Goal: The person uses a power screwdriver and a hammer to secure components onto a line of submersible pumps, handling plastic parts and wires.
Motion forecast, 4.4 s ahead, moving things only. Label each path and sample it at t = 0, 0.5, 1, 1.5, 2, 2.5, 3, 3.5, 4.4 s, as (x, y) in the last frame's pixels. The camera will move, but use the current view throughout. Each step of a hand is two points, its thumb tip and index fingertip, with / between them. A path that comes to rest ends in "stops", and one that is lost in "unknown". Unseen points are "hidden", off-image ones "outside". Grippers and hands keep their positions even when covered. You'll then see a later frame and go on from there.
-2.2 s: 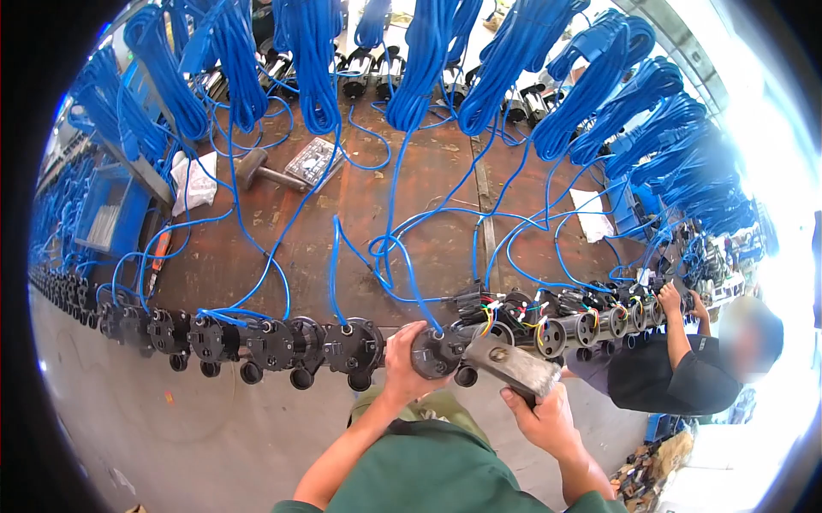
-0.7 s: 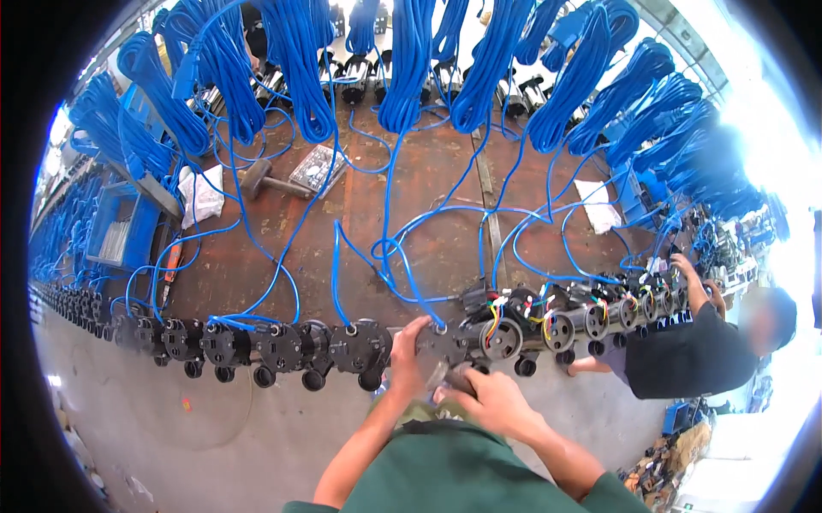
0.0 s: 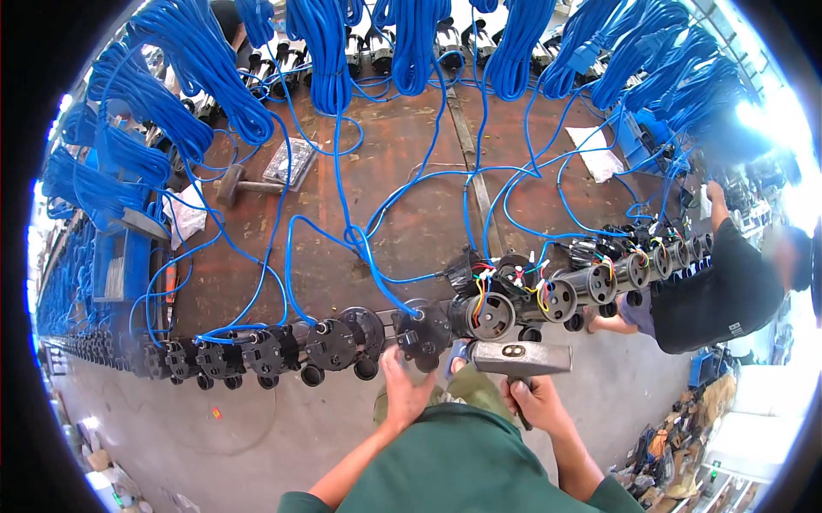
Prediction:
steel hammer with dark handle: (519, 363) (530, 336) (480, 360) (480, 363) (501, 357) (490, 362) (502, 351) (591, 335) (613, 277)
black pump cap with blue cord: (424, 333) (425, 341) (417, 345) (416, 350) (420, 344) (419, 342) (418, 341) stops
black pump cap with blue cord: (465, 272) (465, 272) (465, 272) (465, 272) (465, 272) (465, 272) (465, 272) (465, 272) (431, 233)
left hand: (430, 371)/(401, 345) (437, 357)/(433, 357) (434, 359)/(431, 357) (434, 360)/(431, 351) (435, 363)/(429, 356) (442, 367)/(429, 347) (445, 370)/(429, 359) (433, 371)/(423, 369) (421, 252)/(414, 225)
right hand: (505, 382)/(505, 391) (517, 357)/(514, 371) (478, 379)/(485, 385) (480, 385)/(483, 386) (495, 380)/(498, 390) (483, 386)/(490, 390) (495, 377)/(503, 378) (584, 349)/(597, 346) (514, 251)/(510, 233)

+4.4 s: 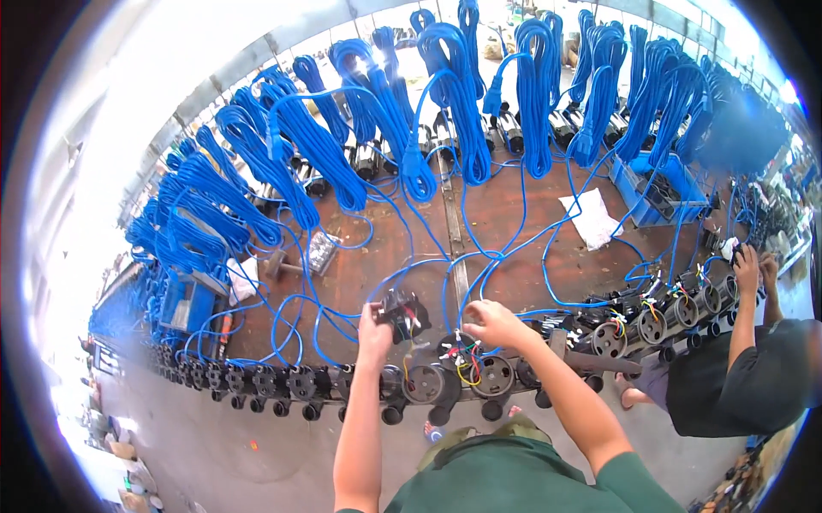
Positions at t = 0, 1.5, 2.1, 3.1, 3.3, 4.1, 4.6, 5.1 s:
steel hammer with dark handle: (575, 357) (575, 357) (575, 357) (575, 357) (568, 361) (586, 388) (500, 404) (506, 402)
black pump cap with blue cord: (403, 314) (447, 351) (450, 367) (427, 383) (425, 386) stops
left hand: (387, 329)/(384, 308) (452, 382)/(440, 377) (449, 385)/(414, 362) (432, 381)/(423, 360) (427, 382)/(422, 360) (424, 393)/(420, 364) stops
right hand: (465, 330)/(468, 314) (434, 326)/(432, 334) (447, 335)/(455, 332) (469, 367)/(470, 353) (559, 353)/(565, 339) (549, 400)/(553, 386) (480, 412)/(484, 420) (481, 415)/(486, 416)

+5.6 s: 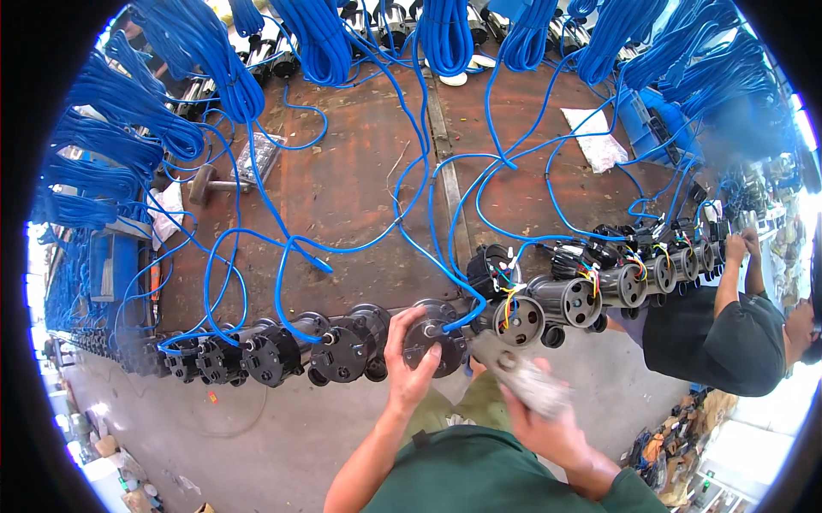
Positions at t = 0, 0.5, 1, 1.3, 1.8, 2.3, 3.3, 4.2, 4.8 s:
steel hammer with dark handle: (520, 376) (524, 402) (500, 349) (507, 396) (492, 347) (546, 357) (544, 357) (539, 350) (476, 436)
black pump cap with blue cord: (434, 345) (442, 338) (452, 337) (451, 340) (446, 337) (442, 330) (434, 345) stops
left hand: (437, 349)/(425, 311) (468, 357)/(426, 308) (474, 354)/(431, 309) (475, 356)/(434, 312) (474, 354)/(433, 309) (460, 374)/(439, 355) (451, 361)/(443, 348) (449, 360)/(438, 342) (448, 363)/(439, 342)
right hand: (501, 388)/(507, 370) (478, 413)/(479, 387) (507, 371)/(515, 349) (455, 407)/(463, 379) (491, 371)/(508, 355) (530, 378)/(536, 380) (526, 375)/(527, 386) (520, 374)/(527, 380) (471, 414)/(484, 410)

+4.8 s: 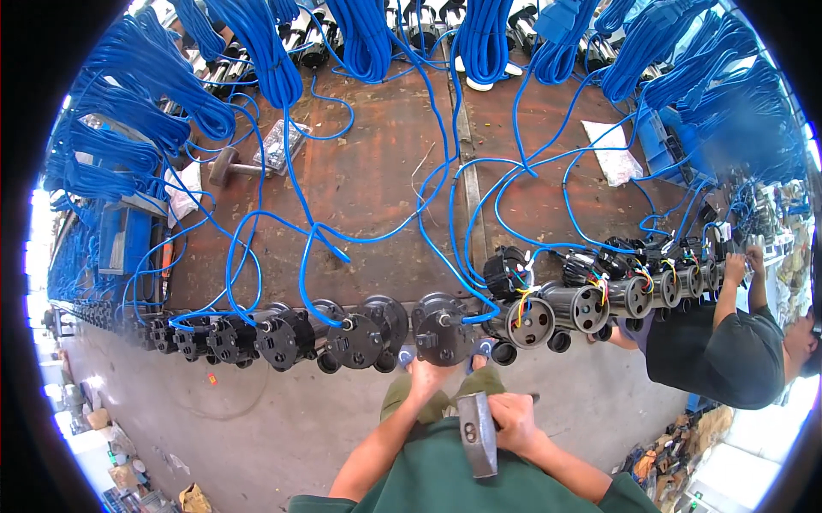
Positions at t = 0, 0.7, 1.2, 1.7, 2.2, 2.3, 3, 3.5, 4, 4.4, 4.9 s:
steel hammer with dark handle: (479, 432) (501, 390) (521, 386) (535, 353) (545, 334) (515, 328) (542, 360) (509, 395) (597, 364) (632, 293) (646, 283)
black pump cap with blue cord: (507, 272) (507, 272) (507, 272) (507, 272) (507, 272) (507, 272) (507, 272) (507, 272) (507, 272) (485, 267) (521, 247)
left hand: (455, 360)/(448, 339) (458, 367)/(446, 350) (468, 376)/(432, 331) (477, 345)/(415, 308) (477, 340)/(425, 306) (478, 340)/(428, 307) (452, 370)/(421, 345) (455, 364)/(447, 347) (510, 388)/(510, 378) (487, 245)/(472, 241) (510, 264)/(515, 227)
right hand: (476, 410)/(490, 407) (501, 407)/(507, 402) (507, 406)/(512, 397) (502, 395)/(501, 378) (514, 370)/(518, 351) (506, 361)/(519, 352) (516, 391)/(520, 396) (494, 419)/(506, 421) (606, 376)/(616, 369) (643, 310)/(653, 294) (630, 289)/(625, 273)

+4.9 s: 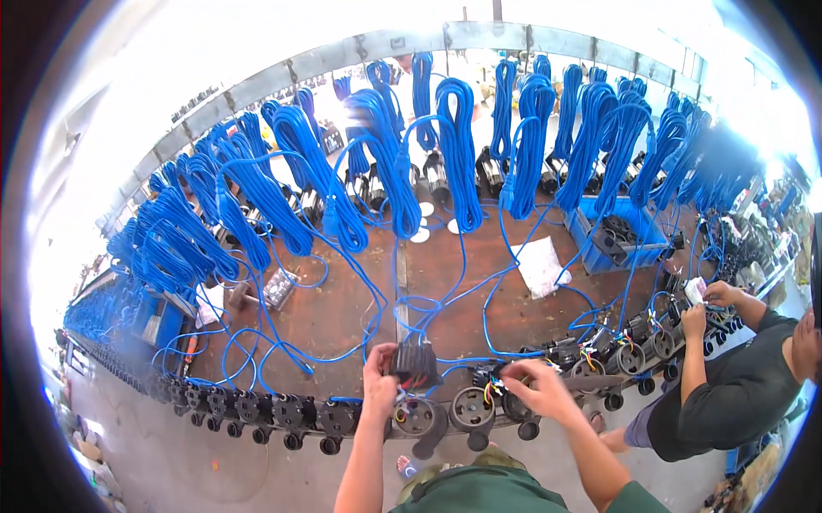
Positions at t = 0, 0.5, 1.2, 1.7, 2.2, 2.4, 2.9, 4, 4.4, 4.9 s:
black pump cap with blue cord: (414, 363) (419, 383) (434, 389) (437, 396) (443, 397) (440, 402) (429, 410) (412, 427) (406, 424) (415, 426)
left hand: (398, 375)/(398, 347) (402, 395)/(404, 365) (435, 418)/(425, 406) (437, 424)/(405, 395) (441, 422)/(408, 392) (441, 423)/(406, 395) (421, 442)/(405, 403) (419, 443)/(403, 409) (420, 431)/(410, 405) (414, 427)/(408, 400)
right hand: (503, 384)/(506, 372) (420, 358)/(422, 369) (426, 362)/(418, 368) (435, 352)/(431, 366) (432, 356)/(434, 370) (425, 366)/(429, 378) (413, 377)/(416, 385) (397, 412)/(390, 406) (387, 411)/(386, 403) (461, 320)/(466, 323)

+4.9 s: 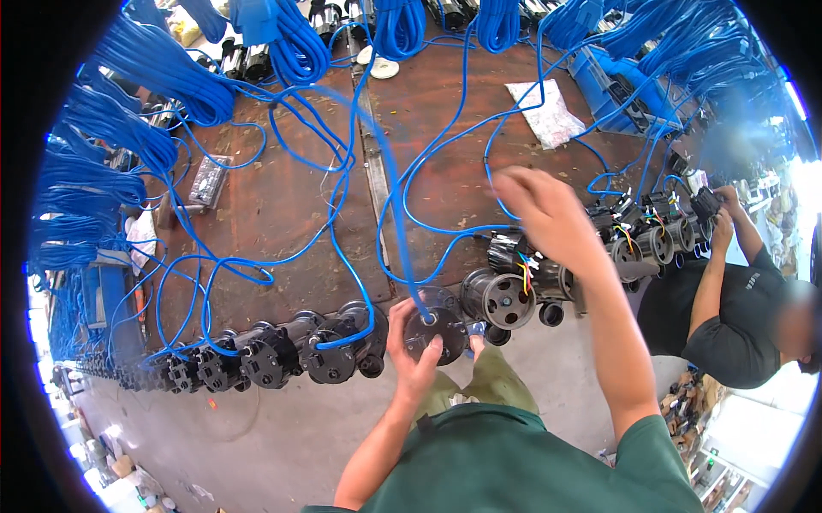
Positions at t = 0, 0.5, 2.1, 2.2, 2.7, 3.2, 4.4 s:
steel hammer with dark handle: (619, 272) (588, 271) (544, 328) (496, 327) (438, 348) (489, 323) (473, 371)
black pump cap with blue cord: (434, 333) (431, 334) (446, 323) (447, 321) (444, 322) (444, 326) (434, 325)
left hand: (439, 341)/(422, 300) (436, 337)/(419, 301) (471, 338)/(423, 298) (473, 336)/(425, 295) (468, 340)/(423, 299) (470, 339)/(422, 300) (461, 337)/(414, 300)
right hand: (507, 184)/(505, 186) (620, 278)/(621, 263) (532, 358)/(543, 357) (523, 348)/(537, 351) (469, 367)/(489, 358) (522, 353)/(537, 357) (482, 388)/(491, 367)

